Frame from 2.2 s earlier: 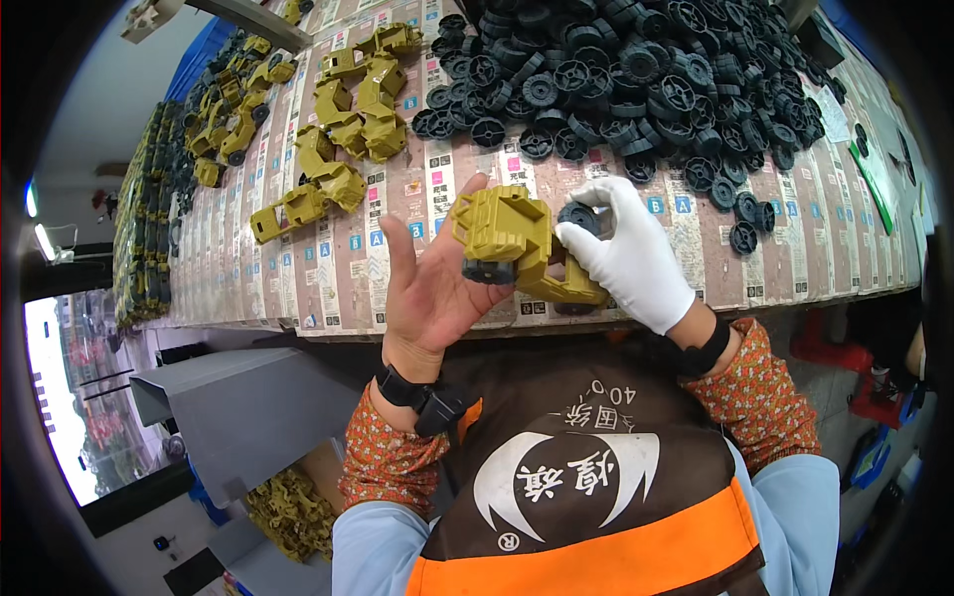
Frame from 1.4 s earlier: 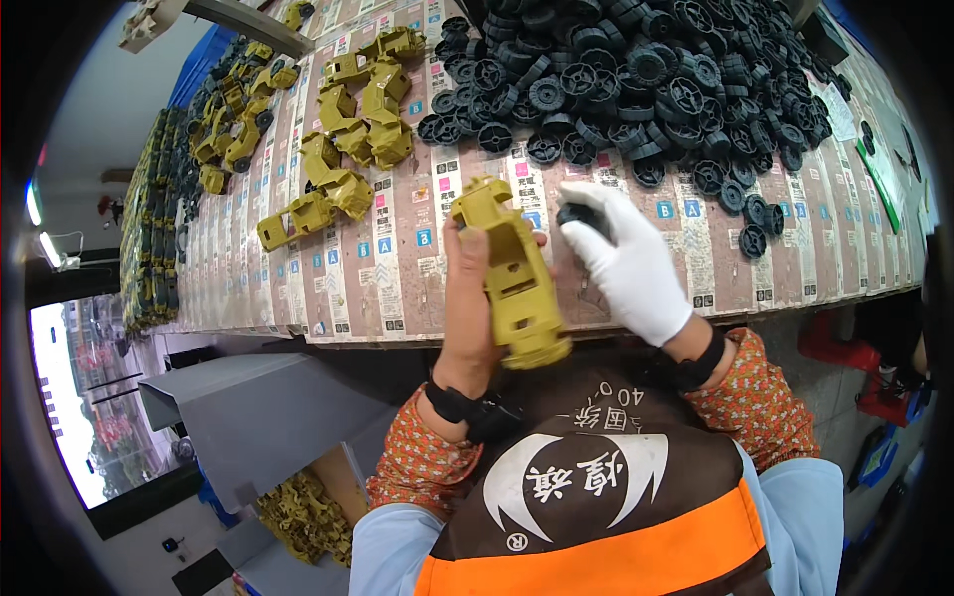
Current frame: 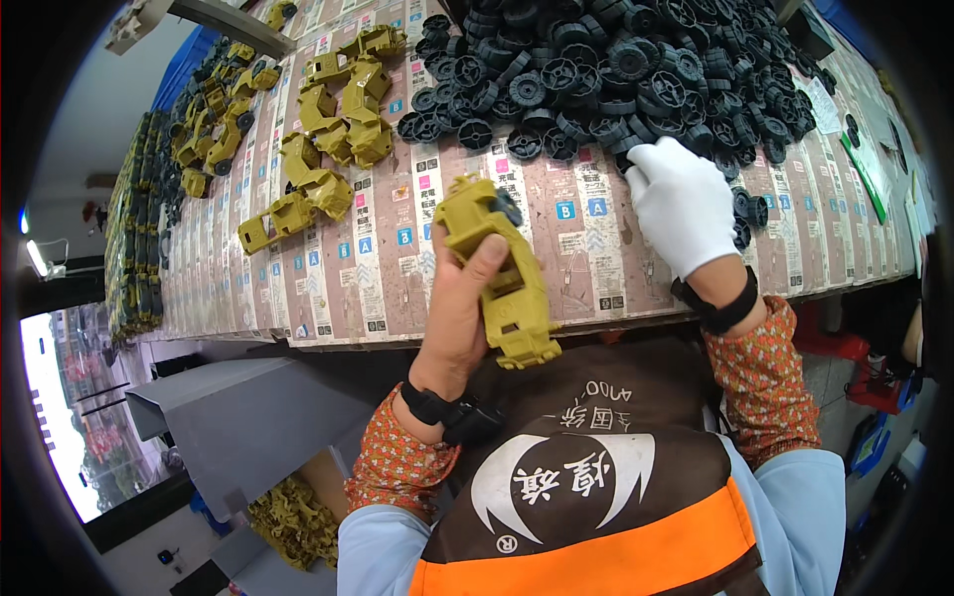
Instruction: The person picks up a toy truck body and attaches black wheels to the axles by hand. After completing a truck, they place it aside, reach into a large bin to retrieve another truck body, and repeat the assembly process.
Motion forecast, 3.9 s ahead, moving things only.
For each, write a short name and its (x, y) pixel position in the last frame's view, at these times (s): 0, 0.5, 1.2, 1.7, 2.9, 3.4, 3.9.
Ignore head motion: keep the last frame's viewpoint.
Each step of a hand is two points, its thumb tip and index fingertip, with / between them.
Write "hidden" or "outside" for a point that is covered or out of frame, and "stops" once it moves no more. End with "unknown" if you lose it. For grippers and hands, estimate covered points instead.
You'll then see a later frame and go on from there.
yellow toy truck body: (498, 273) (483, 279) (478, 261) (456, 263) (198, 123) hidden hidden
yellow toy truck body: (365, 110) (365, 110) (365, 110) (365, 110) (365, 110) (373, 89) (300, 107)
black toy wheel: (507, 207) (482, 215) (458, 193) (432, 199) hidden hidden hidden
black toy wheel: (632, 156) (630, 213) (560, 264) (544, 279) hidden hidden hidden
left hand: (493, 239)/(491, 212) (471, 247)/(470, 221) (463, 228)/(477, 212) (463, 237)/(406, 209) (181, 134)/(181, 133) (389, 83)/(356, 72) (250, 96)/(305, 68)
right hand: (636, 175)/(631, 156) (627, 205)/(638, 200) (567, 272)/(567, 248) (582, 300)/(550, 265) (622, 247)/(598, 235) (660, 243)/(639, 232) (780, 227)/(780, 203)

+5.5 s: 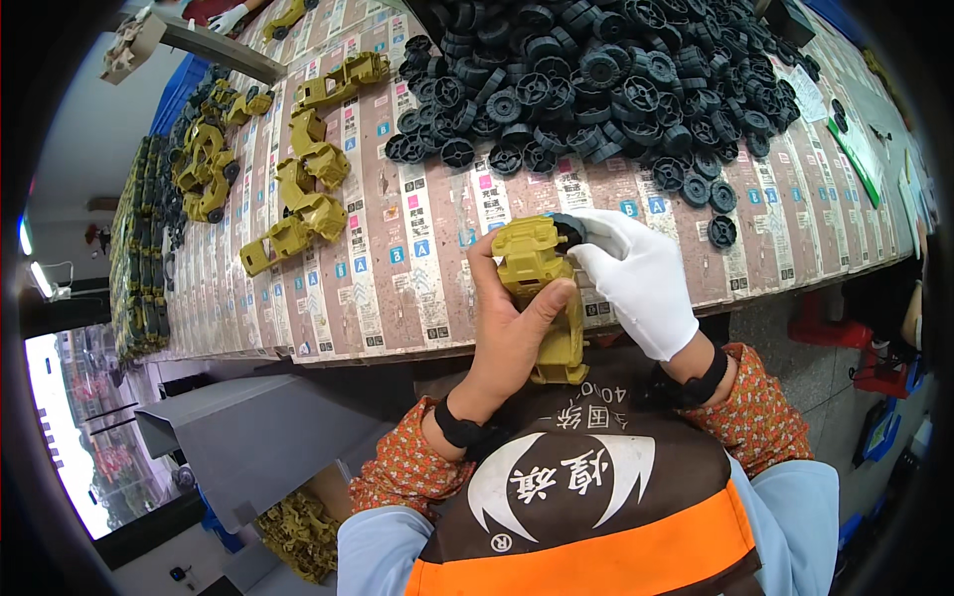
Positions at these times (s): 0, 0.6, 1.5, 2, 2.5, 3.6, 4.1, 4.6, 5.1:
yellow toy truck body: (543, 295) (543, 298) (563, 297) (524, 271) (510, 264) (506, 266) (497, 261) (499, 268) (546, 280)
black toy wheel: (566, 231) (560, 241) (583, 232) (512, 197) (492, 183) (495, 189) (480, 186) (497, 201) hidden
black toy wheel: (721, 231) (721, 231) (708, 237) (702, 239) (579, 279) (564, 292) (565, 286) (563, 292) hidden
left hand: (569, 283)/(515, 231) (572, 288)/(513, 237) (580, 276)/(551, 230) (516, 232)/(508, 211) (502, 224)/(480, 202) (510, 237)/(471, 207) (500, 233)/(453, 203) (538, 267)/(438, 221) (573, 291)/(525, 205)
right hand: (581, 249)/(569, 214) (581, 265)/(574, 239) (715, 233)/(711, 217) (700, 238)/(713, 222) (587, 292)/(583, 263) (576, 284)/(565, 283) (585, 280)/(557, 256) (594, 327)/(561, 270) (607, 256)/(590, 198)

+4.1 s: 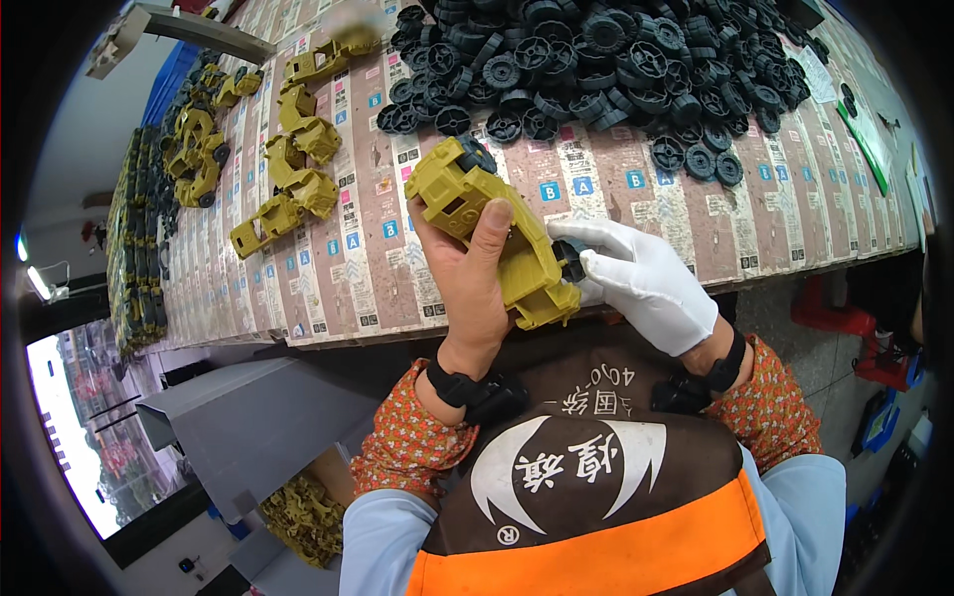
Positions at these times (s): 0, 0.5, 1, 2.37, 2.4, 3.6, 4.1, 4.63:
yellow toy truck body: (495, 234) (498, 241) (549, 255) (555, 248) (552, 249) (572, 271) (582, 269) (579, 265)
black toy wheel: (475, 155) (494, 170) hidden hidden hidden hidden hidden hidden
black toy wheel: (727, 168) (727, 168) hidden (740, 169) (734, 166) (605, 213) (618, 235) (583, 206)
left hand: (498, 204)/(448, 174) (539, 240)/(431, 192) (577, 266)/(524, 175) (502, 196)/(554, 194) (500, 196)/(557, 198) (569, 247)/(537, 189) (606, 281)/(534, 196) (606, 258)/(542, 177)
right hand: (590, 254)/(559, 229) (599, 304)/(563, 244) (613, 229)/(595, 167) (723, 175)/(733, 144) (715, 178)/(719, 143) (623, 216)/(599, 204) (624, 268)/(607, 212) (622, 269)/(610, 215)

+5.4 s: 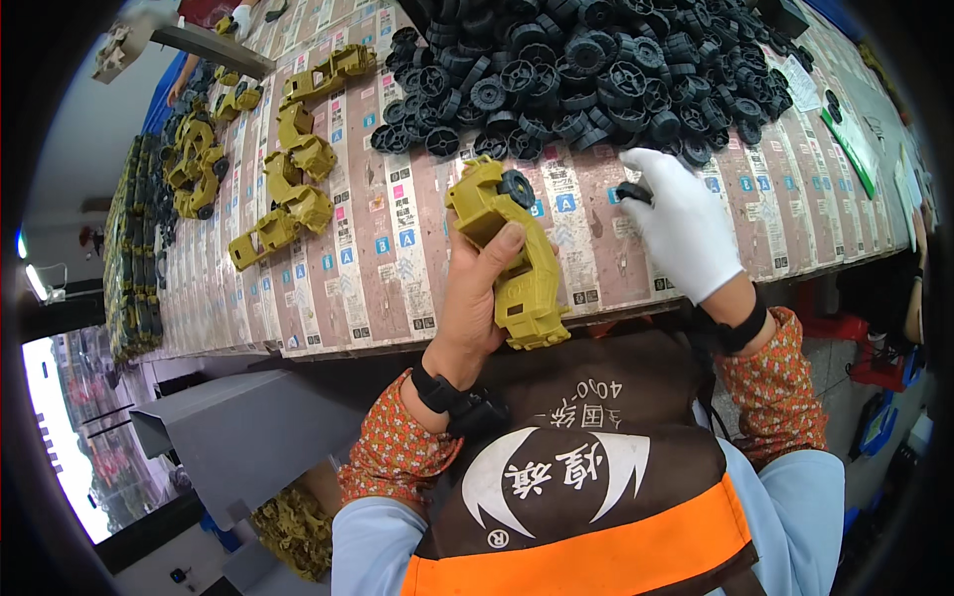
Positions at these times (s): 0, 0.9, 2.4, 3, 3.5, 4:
yellow toy truck body: (508, 253) (480, 244) (186, 127) hidden hidden hidden
black toy wheel: (517, 188) (475, 174) hidden hidden hidden hidden
black toy wheel: (634, 194) (559, 269) hidden hidden hidden hidden
left hand: (507, 221)/(504, 202) (500, 222)/(433, 180) (169, 129)/(180, 124) (611, 260)/(586, 190) (581, 215)/(581, 199) (634, 263)/(618, 238)
right hand: (628, 202)/(628, 176) (566, 286)/(568, 269) (609, 174)/(587, 176) (559, 102)/(539, 107) (582, 117)/(583, 105) (536, 156)/(578, 101)

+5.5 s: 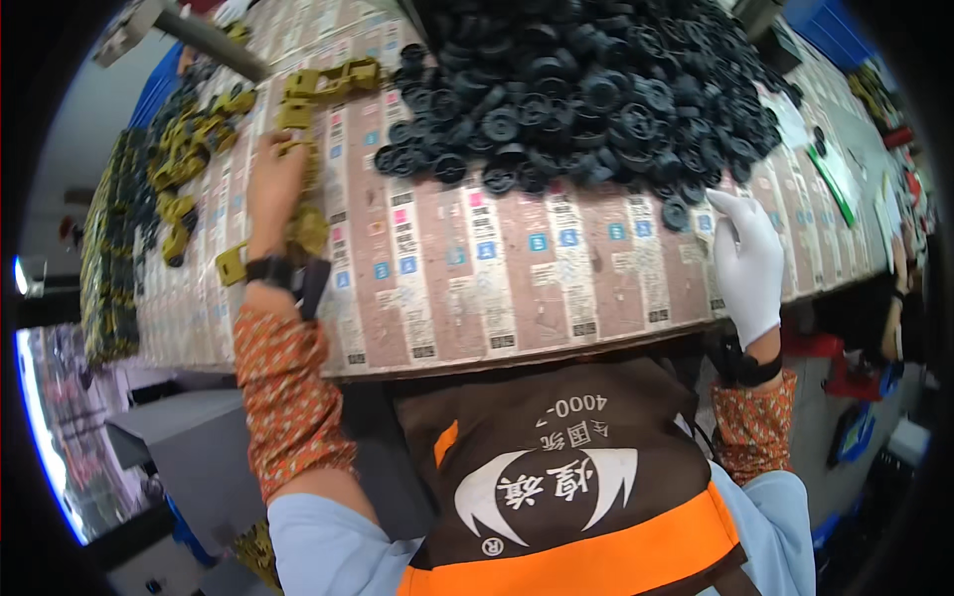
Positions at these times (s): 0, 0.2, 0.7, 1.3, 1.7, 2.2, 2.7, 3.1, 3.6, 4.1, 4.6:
yellow toy truck body: (298, 149) (265, 142) (530, 220) (571, 291) (543, 335) (553, 329) (533, 328) (478, 275) (464, 273) (462, 274) (501, 281)
black toy wheel: (675, 215) (675, 215) (683, 225) (604, 240) (589, 264) (580, 271) (551, 272) (465, 216) (449, 211) (448, 214) hidden
black toy wheel: hidden hidden hidden (599, 197) (599, 197) (599, 197) (599, 197) (599, 192) (553, 295) (543, 303) hidden
left hand: (304, 153)/(288, 134) (269, 177)/(266, 146) (458, 247)/(465, 194) (580, 250)/(536, 207) (541, 275)/(528, 235) (587, 311)/(521, 235) (562, 297)/(514, 230) (450, 243)/(466, 223) (459, 244)/(453, 223) (483, 256)/(422, 222) (530, 283)/(475, 212)
right hand: (724, 227)/(711, 202) (698, 229)/(700, 208) (675, 226)/(684, 201) (597, 250)/(602, 207) (601, 262)/(569, 235) (601, 303)/(579, 247) (601, 261)/(576, 226) (591, 204)/(608, 189) (568, 304)/(540, 265) (566, 332)/(546, 277) (579, 291)/(558, 252)

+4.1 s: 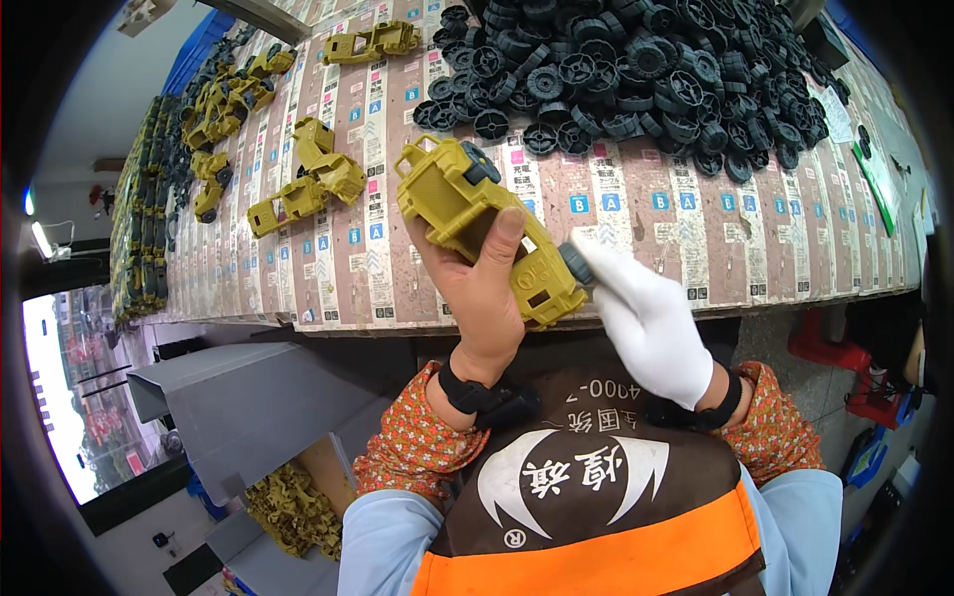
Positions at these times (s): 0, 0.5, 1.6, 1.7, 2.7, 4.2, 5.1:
yellow toy truck body: (492, 231) (532, 242) (510, 244) (510, 247) (553, 287) (490, 255) (509, 240)
black toy wheel: hidden hidden (697, 79) (697, 84) (594, 216) (491, 181) (505, 158)
black toy wheel: hidden hidden hidden hidden hidden (618, 223) (572, 276)
left hand: (515, 212)/(452, 176) (563, 244)/(508, 169) (487, 203)/(511, 189) (485, 207)/(508, 192) (555, 239)/(535, 185) (481, 228)/(469, 190) (500, 205)/(501, 181)
right hand: (597, 299)/(579, 240) (613, 257)/(594, 215) (685, 92)/(688, 78) (690, 95)/(692, 82) (609, 233)/(591, 190) (627, 209)/(639, 201) (583, 293)/(560, 245)

